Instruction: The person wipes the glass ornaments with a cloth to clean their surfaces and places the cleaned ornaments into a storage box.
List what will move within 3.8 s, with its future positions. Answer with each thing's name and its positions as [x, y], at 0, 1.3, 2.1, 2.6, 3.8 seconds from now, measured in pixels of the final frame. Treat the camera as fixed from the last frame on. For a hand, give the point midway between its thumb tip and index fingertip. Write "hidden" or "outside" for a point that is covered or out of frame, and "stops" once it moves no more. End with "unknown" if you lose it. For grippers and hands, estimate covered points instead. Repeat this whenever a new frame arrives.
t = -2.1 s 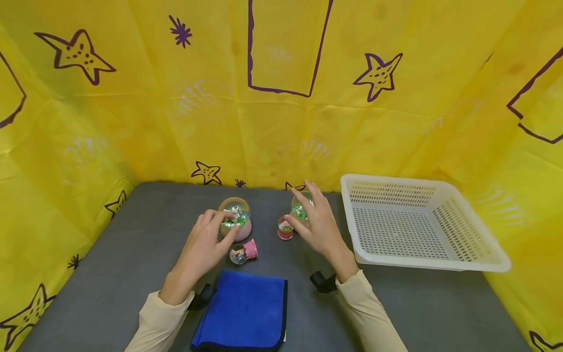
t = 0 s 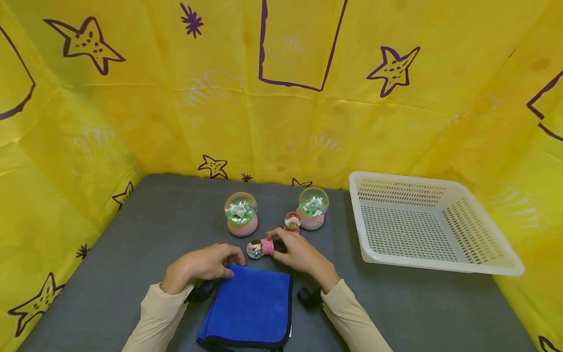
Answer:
small snow globe with pink base: [260, 248] [288, 249] [301, 238] [290, 242] [285, 249]
blue cloth with black trim: [248, 307] [251, 295] [241, 239] [253, 234] [261, 258]
left hand: [234, 276] [245, 275] [230, 232] [245, 229] [268, 236]
right hand: [265, 247] [286, 253] [301, 243] [292, 246] [282, 253]

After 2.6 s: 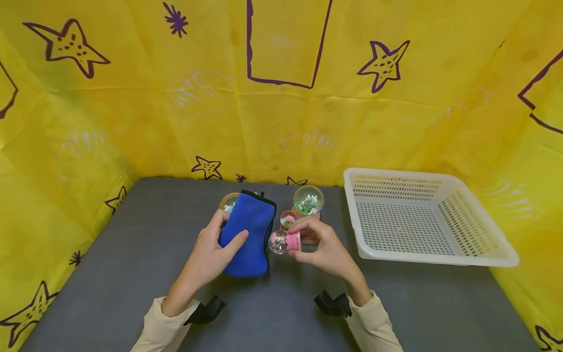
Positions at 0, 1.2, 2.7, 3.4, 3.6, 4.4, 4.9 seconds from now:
blue cloth with black trim: [247, 235] [255, 259] [253, 262] [258, 264] [258, 264] [252, 263] [252, 261]
left hand: [238, 231] [261, 237] [253, 236] [267, 248] [261, 245] [261, 243] [253, 242]
right hand: [286, 246] [276, 254] [279, 254] [278, 251] [276, 252] [273, 250] [271, 245]

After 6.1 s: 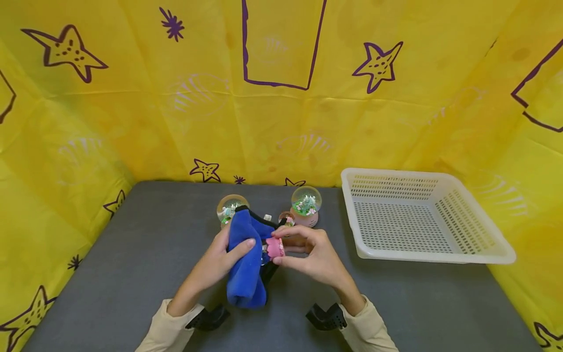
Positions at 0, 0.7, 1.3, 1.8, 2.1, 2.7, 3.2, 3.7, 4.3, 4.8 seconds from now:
small snow globe with pink base: [272, 248] [275, 247] [273, 249] [276, 241] [277, 239] [275, 241] [274, 237] [280, 232] [277, 237] [274, 246]
left hand: [249, 235] [251, 240] [252, 237] [256, 240] [259, 245] [256, 244] [251, 238] [251, 235] [251, 237] [261, 242]
right hand: [271, 252] [272, 250] [272, 254] [277, 245] [276, 242] [274, 244] [275, 244] [279, 231] [277, 233] [271, 249]

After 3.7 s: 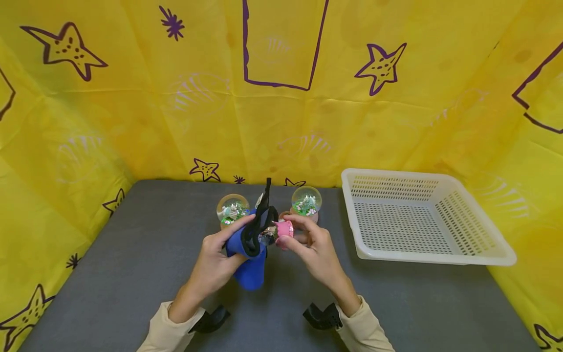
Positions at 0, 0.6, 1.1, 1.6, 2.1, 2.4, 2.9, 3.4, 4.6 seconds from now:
small snow globe with pink base: [280, 232] [277, 237] [274, 246] [275, 245] [274, 249] [275, 248] [282, 241] [287, 237] [289, 227]
blue cloth with black trim: [250, 250] [247, 259] [251, 264] [248, 260] [250, 260] [249, 265] [256, 261] [260, 254] [264, 251]
left hand: [250, 235] [251, 237] [261, 242] [252, 239] [256, 240] [259, 244] [266, 250] stops
right hand: [279, 231] [277, 233] [271, 249] [271, 249] [273, 255] [275, 255] [279, 242] [279, 232] [280, 232]

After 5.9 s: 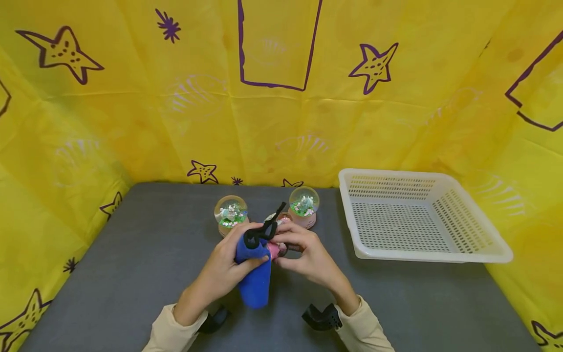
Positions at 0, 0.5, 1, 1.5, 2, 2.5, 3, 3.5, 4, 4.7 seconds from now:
blue cloth with black trim: [253, 266] [246, 258] [245, 252] [248, 264] [252, 268] [252, 263] [250, 267] [244, 265] [246, 272] [243, 266]
left hand: [261, 244] [245, 236] [244, 230] [252, 240] [261, 243] [257, 242] [258, 240] [251, 239] [257, 248] [253, 241]

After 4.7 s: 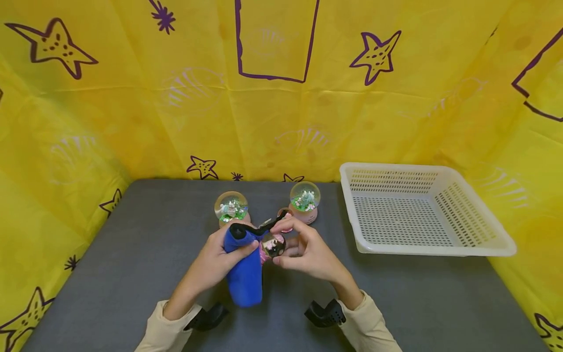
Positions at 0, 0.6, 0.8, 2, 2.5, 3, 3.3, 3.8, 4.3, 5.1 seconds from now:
small snow globe with pink base: [273, 247] [269, 257] [269, 254] [277, 248] [320, 224] [371, 211] [378, 214] [381, 226] [368, 220] hidden
left hand: [253, 237] [253, 240] [252, 238] [247, 235] stops
right hand: [268, 250] [268, 261] [270, 259] [280, 250] [322, 227] [371, 211] [379, 214] [379, 224] [376, 226] [361, 211]

